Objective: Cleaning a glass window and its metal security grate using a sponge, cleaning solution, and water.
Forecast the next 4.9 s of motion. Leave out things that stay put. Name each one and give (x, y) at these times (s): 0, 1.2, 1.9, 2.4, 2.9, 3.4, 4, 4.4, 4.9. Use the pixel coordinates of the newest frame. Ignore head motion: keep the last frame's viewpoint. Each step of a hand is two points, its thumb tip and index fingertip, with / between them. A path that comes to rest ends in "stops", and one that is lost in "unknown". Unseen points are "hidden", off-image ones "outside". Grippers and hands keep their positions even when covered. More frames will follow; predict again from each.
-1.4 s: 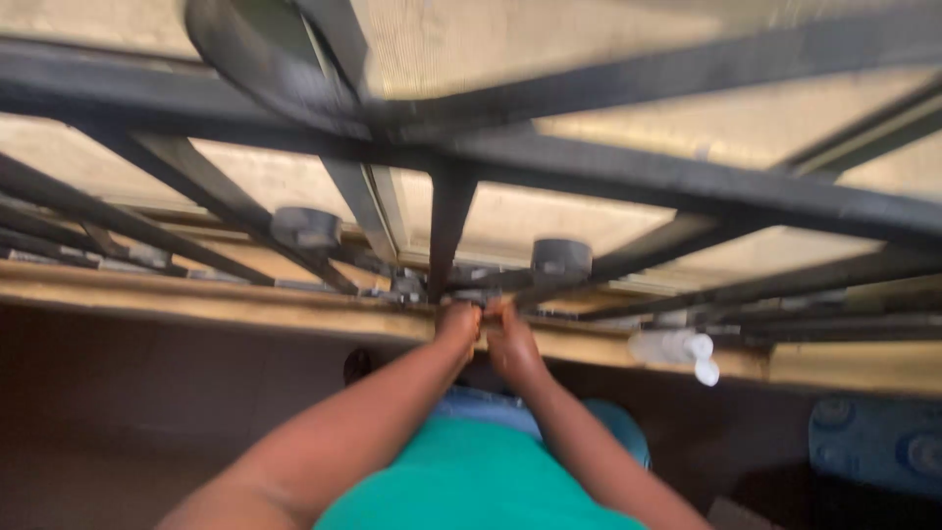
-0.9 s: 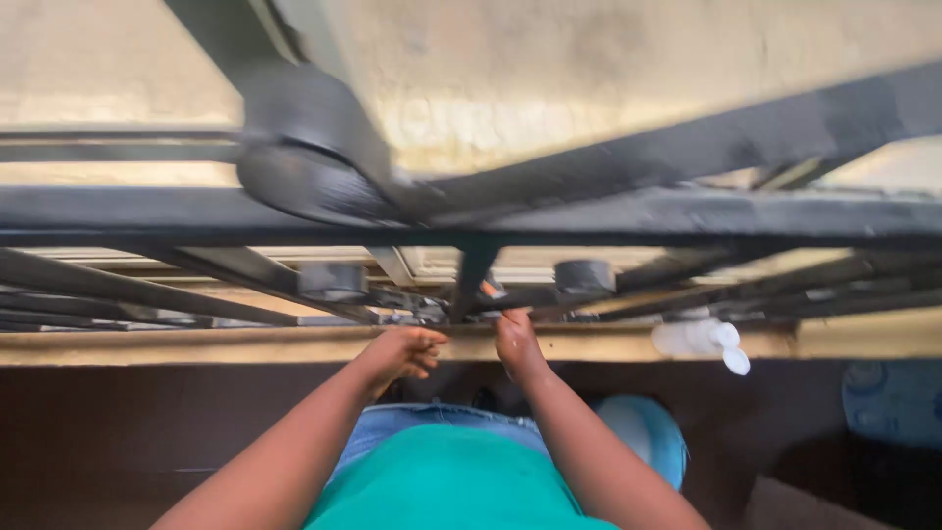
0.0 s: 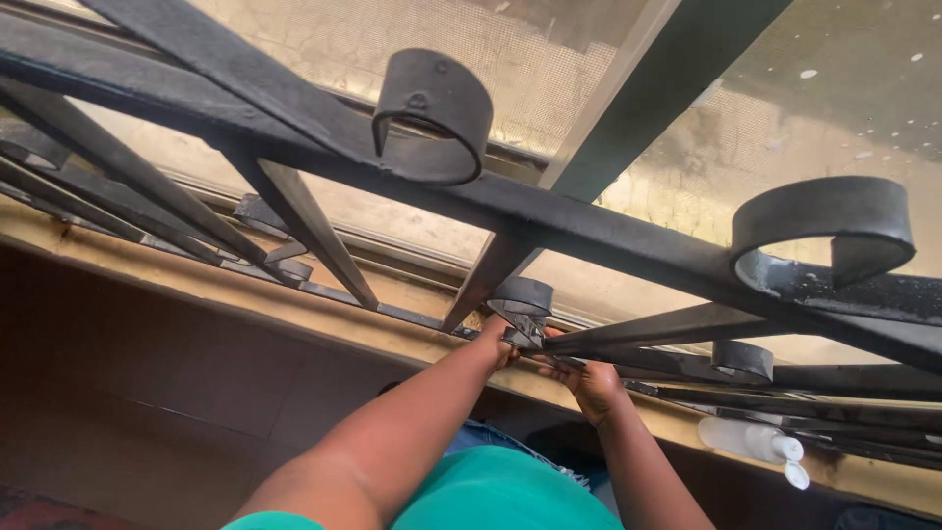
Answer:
dark grey sponge: (521, 339) (526, 329) (523, 331) (494, 321) (511, 324) (486, 324) (485, 322) (606, 414) (588, 344)
left hand: (526, 325)/(520, 332) (502, 312)/(506, 330) (514, 310)/(496, 288) (502, 325)/(485, 340) (490, 321)/(480, 313) (497, 312)/(485, 315) (483, 334)/(470, 331) (571, 429)/(570, 409) (556, 390)/(559, 375)
right hand: (570, 341)/(547, 332) (565, 355)/(545, 355) (567, 363)/(550, 356) (567, 367)/(550, 359) (564, 365)/(550, 355) (569, 392)/(556, 380) (547, 392)/(536, 381) (593, 423)/(606, 391) (593, 343)/(600, 335)

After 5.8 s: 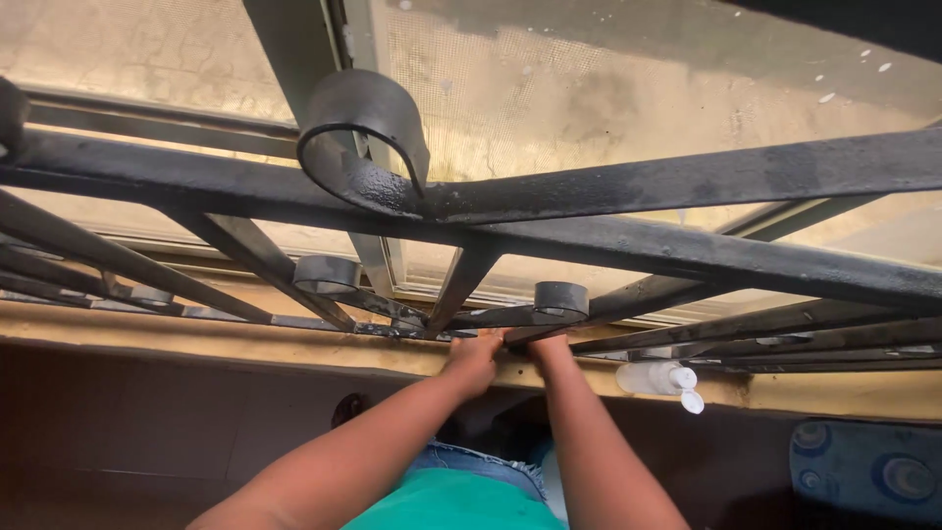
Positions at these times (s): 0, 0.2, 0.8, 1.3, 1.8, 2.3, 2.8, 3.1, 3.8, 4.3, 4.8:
dark grey sponge: hidden hidden hidden (562, 327) (568, 345) (575, 365) (582, 385) (613, 351) hidden hidden hidden
left hand: (493, 351)/(505, 326) (497, 337)/(508, 324) (474, 355)/(492, 327) (466, 361)/(488, 333) (461, 373)/(492, 354) (465, 383)/(495, 381) (503, 410)/(525, 413) (533, 360)/(543, 342) (566, 335)/(576, 337) (534, 333)/(532, 333) (563, 332)/(575, 330)
right hand: (524, 322)/(529, 315) (534, 317)/(542, 315) (539, 315)/(551, 318) (552, 313)/(556, 317) (575, 312)/(563, 287) (547, 328)/(538, 320) (575, 381)/(590, 378) (582, 353)/(594, 341) (580, 344)/(583, 337) (585, 335)/(593, 323) (592, 345)/(588, 331)

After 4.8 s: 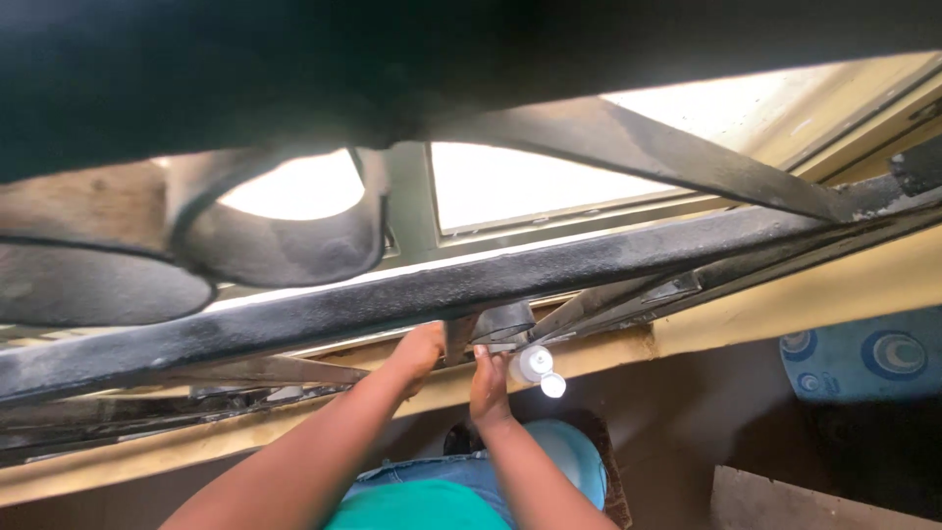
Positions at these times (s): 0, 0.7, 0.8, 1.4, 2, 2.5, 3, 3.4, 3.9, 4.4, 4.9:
dark grey sponge: hidden hidden hidden hidden hidden hidden (485, 318) (481, 324) (478, 310) (472, 311) (451, 316)
left hand: (452, 343)/(468, 335) (459, 341)/(470, 332) (448, 348)/(468, 330) (427, 346)/(445, 327) (448, 324)/(445, 320) (464, 328)/(461, 321) (468, 343)/(475, 330) (465, 340)/(458, 335) (459, 302)/(464, 300) (453, 333)/(439, 288) (424, 361)/(424, 311)
right hand: (482, 348)/(478, 334) (480, 356)/(474, 349) (475, 354)/(466, 360) (469, 344)/(468, 349) (485, 354)/(490, 330) (489, 404)/(481, 381) (530, 337)/(517, 327) (528, 326)/(497, 320) (524, 331)/(508, 287) (537, 324)/(526, 298) (527, 327)/(508, 284)

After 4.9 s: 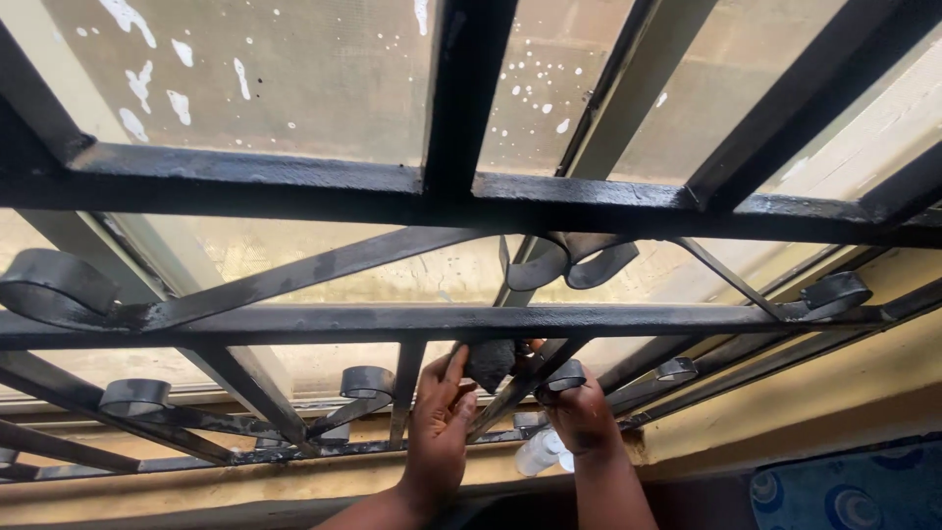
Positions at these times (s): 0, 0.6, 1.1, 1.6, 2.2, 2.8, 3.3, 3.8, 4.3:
dark grey sponge: (492, 362) (576, 355) (561, 360) (569, 346) (577, 339) (645, 349) (704, 377) (557, 475) (524, 459)
left hand: (472, 395)/(476, 353) (514, 347)/(539, 357) (498, 373)/(520, 366) (612, 474)/(595, 385) (612, 399)/(596, 343) (596, 322)/(631, 336) (579, 405)/(576, 363) (567, 497)/(573, 448) (540, 476)/(538, 431)
right hand: (551, 379)/(535, 343) (634, 405)/(616, 375) (621, 374)/(592, 351) (624, 359)/(596, 337) (618, 359)/(592, 343) (672, 355)/(659, 351) (678, 373)/(704, 382) (582, 507)/(577, 460) (532, 459)/(542, 448)

